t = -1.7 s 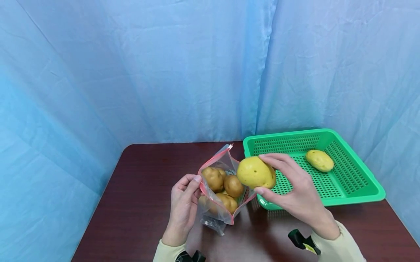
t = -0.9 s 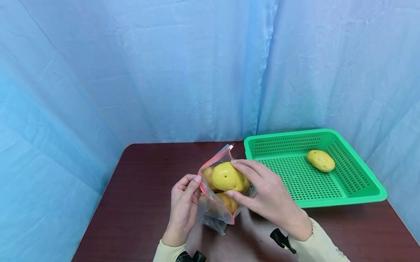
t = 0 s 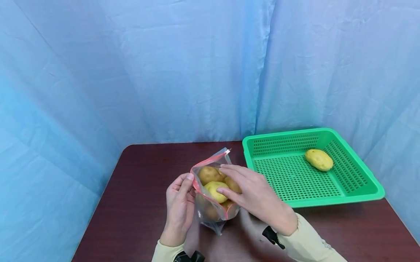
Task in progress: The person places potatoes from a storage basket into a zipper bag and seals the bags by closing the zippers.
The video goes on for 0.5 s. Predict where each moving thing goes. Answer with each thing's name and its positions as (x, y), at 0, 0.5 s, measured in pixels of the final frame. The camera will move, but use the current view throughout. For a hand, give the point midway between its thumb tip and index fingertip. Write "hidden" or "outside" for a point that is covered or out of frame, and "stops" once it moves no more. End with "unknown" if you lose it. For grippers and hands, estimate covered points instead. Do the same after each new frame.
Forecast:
round yellow potato: (216, 192) (207, 194)
right hand: (222, 179) (272, 171)

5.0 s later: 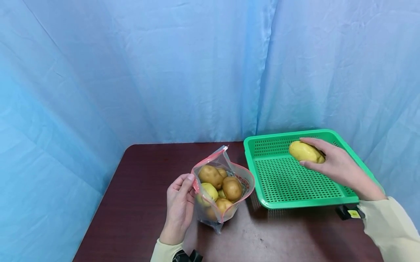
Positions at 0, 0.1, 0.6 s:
oblong yellow potato: (306, 153) (305, 154) (296, 157)
right hand: (302, 151) (301, 152) (292, 155)

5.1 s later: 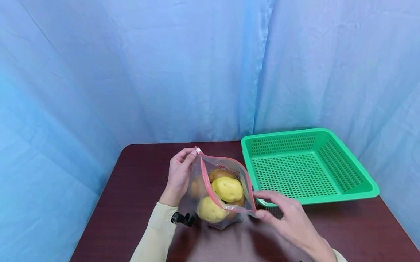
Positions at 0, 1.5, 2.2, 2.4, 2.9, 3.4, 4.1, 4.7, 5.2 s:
clear zipper bag with red seal: (220, 191) (217, 193) (218, 195) (218, 195) (218, 195) (218, 197) stops
round yellow potato: (213, 209) (223, 211) stops
left hand: (201, 151) (192, 169) (195, 170) (195, 170) (196, 172) (193, 172) (189, 173) stops
right hand: (256, 200) (231, 167) (201, 169) (200, 170) (200, 174) (207, 175) (215, 179) (219, 181) (221, 181)

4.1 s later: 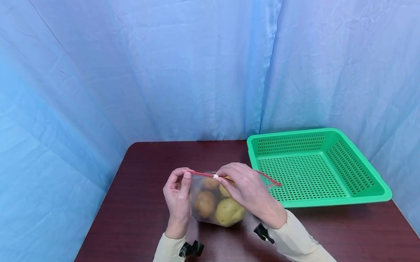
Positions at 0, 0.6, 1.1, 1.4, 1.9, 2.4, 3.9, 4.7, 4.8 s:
left hand: (194, 171) (192, 172) (193, 172) (193, 172) (190, 171) (189, 171) (186, 172) stops
right hand: (220, 178) (224, 180) (226, 180) (224, 180) (230, 182) (234, 182) (244, 186) (249, 188) (250, 188)

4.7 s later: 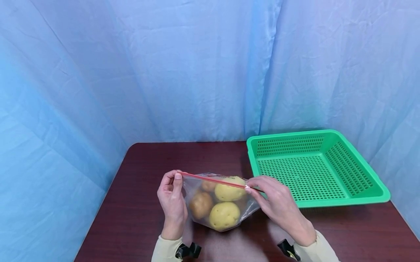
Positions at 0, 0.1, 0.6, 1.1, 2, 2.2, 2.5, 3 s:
left hand: (185, 172) (185, 172) (183, 173) (181, 172) (179, 172) (178, 172) (176, 172) (195, 188)
right hand: (248, 188) (249, 188) (255, 190) (262, 190) (271, 191) (265, 187) (253, 187) (242, 187)

